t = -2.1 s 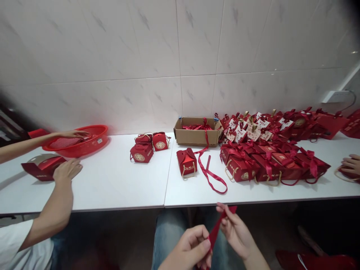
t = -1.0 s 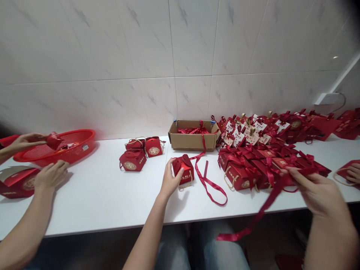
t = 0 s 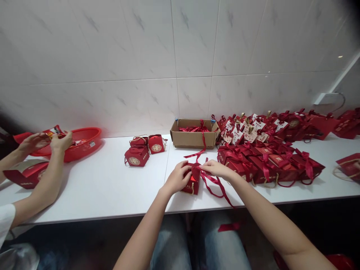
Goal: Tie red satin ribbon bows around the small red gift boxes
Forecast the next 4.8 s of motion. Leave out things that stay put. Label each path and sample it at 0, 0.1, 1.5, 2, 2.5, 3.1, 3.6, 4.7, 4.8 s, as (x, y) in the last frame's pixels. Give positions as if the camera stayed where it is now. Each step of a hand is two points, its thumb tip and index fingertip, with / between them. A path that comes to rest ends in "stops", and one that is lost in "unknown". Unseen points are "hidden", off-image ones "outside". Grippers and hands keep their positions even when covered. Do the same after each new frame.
red satin ribbon: (224, 192) (223, 191) (200, 181) (199, 181) (200, 183) (201, 183) (201, 183) (199, 176) (198, 174)
left hand: (191, 172)/(194, 169) (191, 172)/(194, 169) (186, 170)/(181, 169) (178, 167)/(175, 167) (179, 169)/(175, 165) (184, 160)/(181, 164) (179, 156)/(176, 162) (180, 158)/(176, 162) (172, 153)/(169, 158)
right hand: (198, 167)/(208, 172) (197, 167)/(207, 171) (208, 130)/(205, 134) unknown

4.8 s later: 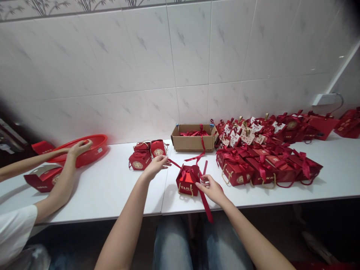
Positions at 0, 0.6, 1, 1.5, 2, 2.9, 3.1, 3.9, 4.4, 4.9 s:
red satin ribbon: (196, 175) (185, 170) (182, 169) (182, 168) (181, 167) (185, 155) (185, 155) (183, 159) (183, 159) (182, 153)
left hand: (171, 157)/(169, 161) (136, 167)/(136, 173) (140, 173)/(139, 176) (138, 151)/(139, 153) (155, 129)/(153, 128) (178, 133)/(178, 132) (185, 134)/(184, 137) (183, 133)/(181, 135) (183, 134)/(182, 135) (189, 139)/(181, 135)
right hand: (198, 184)/(201, 179) (205, 179)/(207, 181) (210, 166)/(212, 166) (217, 156)/(217, 155) (209, 151)/(208, 148) (183, 144)/(179, 142) (184, 144)/(181, 141) (188, 137)/(188, 135) (188, 138)/(187, 136) (187, 141)/(186, 143)

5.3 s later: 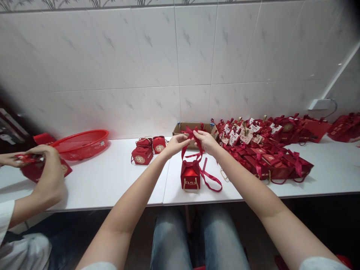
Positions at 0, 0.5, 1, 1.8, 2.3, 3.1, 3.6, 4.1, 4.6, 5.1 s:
red satin ribbon: (188, 140) (188, 146) (188, 143) (190, 150) (191, 162) (191, 167) stops
left hand: (192, 139)/(189, 141) (188, 143)/(187, 146) (188, 143)/(186, 141) (172, 145)/(167, 143) (160, 159)/(155, 157) (157, 168)/(151, 167) (161, 169)/(160, 165) (190, 166)/(183, 167) (191, 170)/(184, 168) (191, 169)/(182, 171)
right hand: (192, 131)/(192, 135) (194, 146)/(197, 151) (192, 143)/(191, 146) (211, 147)/(216, 154) (224, 158)/(229, 163) (233, 166)/(236, 171) (222, 170)/(225, 163) (195, 168)/(202, 169) (195, 172)/(203, 170) (196, 171)/(206, 173)

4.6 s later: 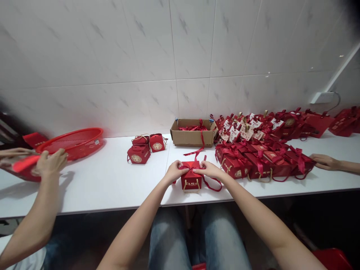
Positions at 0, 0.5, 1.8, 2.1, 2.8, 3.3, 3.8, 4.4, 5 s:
red satin ribbon: (191, 168) (191, 168) (194, 163) (193, 161) (192, 164) (190, 166) (188, 164) (190, 161) (191, 162)
left hand: (189, 169)/(182, 168) (189, 169)/(180, 170) (191, 165)/(188, 161) (193, 158)/(192, 160) (193, 157)/(191, 159) (185, 166)/(181, 173) (184, 163)/(180, 166) (189, 152)/(188, 149) (190, 166)/(186, 163)
right hand: (193, 171)/(202, 169) (194, 171)/(205, 172) (198, 160)/(196, 160) (196, 164)/(194, 159) (192, 164)/(191, 164) (193, 166)/(193, 166) (191, 164)/(190, 165) (190, 165)/(192, 170) (193, 163)/(189, 162)

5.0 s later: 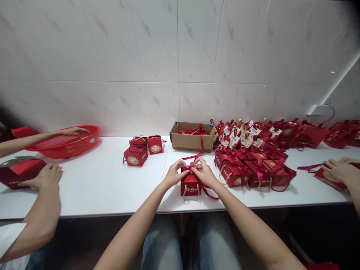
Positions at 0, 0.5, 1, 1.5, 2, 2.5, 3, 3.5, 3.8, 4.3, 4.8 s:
small red gift box: (191, 183) (191, 184) (192, 184) (191, 184) (189, 187) (190, 188) stops
red satin ribbon: (191, 167) (190, 170) (191, 169) (190, 170) (193, 174) (190, 173) (190, 173) (189, 174) stops
right hand: (193, 168)/(190, 168) (191, 173)/(186, 169) (193, 170)/(192, 172) (188, 174)/(188, 174) (197, 177)/(192, 179) (199, 173)/(194, 167) (193, 168)/(195, 171) (196, 174)/(189, 174) (199, 177)/(188, 178) stops

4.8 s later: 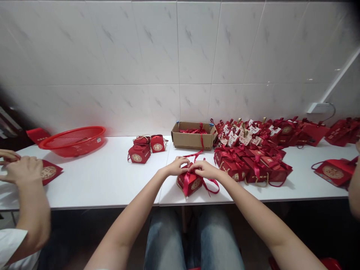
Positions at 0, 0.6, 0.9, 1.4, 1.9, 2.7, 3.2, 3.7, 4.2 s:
left hand: (189, 170)/(189, 169) (190, 169)/(187, 171) (189, 167)/(187, 170) (192, 169)/(186, 172) (194, 169)/(185, 173) (195, 172)/(183, 174) (191, 166)/(188, 171) (192, 169)/(191, 169) (191, 170)/(187, 171)
right hand: (197, 171)/(188, 172) (198, 172)/(189, 175) (196, 170)/(192, 167) (195, 167)/(195, 168) (195, 167)/(195, 167) (199, 166)/(201, 165) (199, 163)/(198, 164) (189, 172)/(190, 174) (191, 170)/(192, 171)

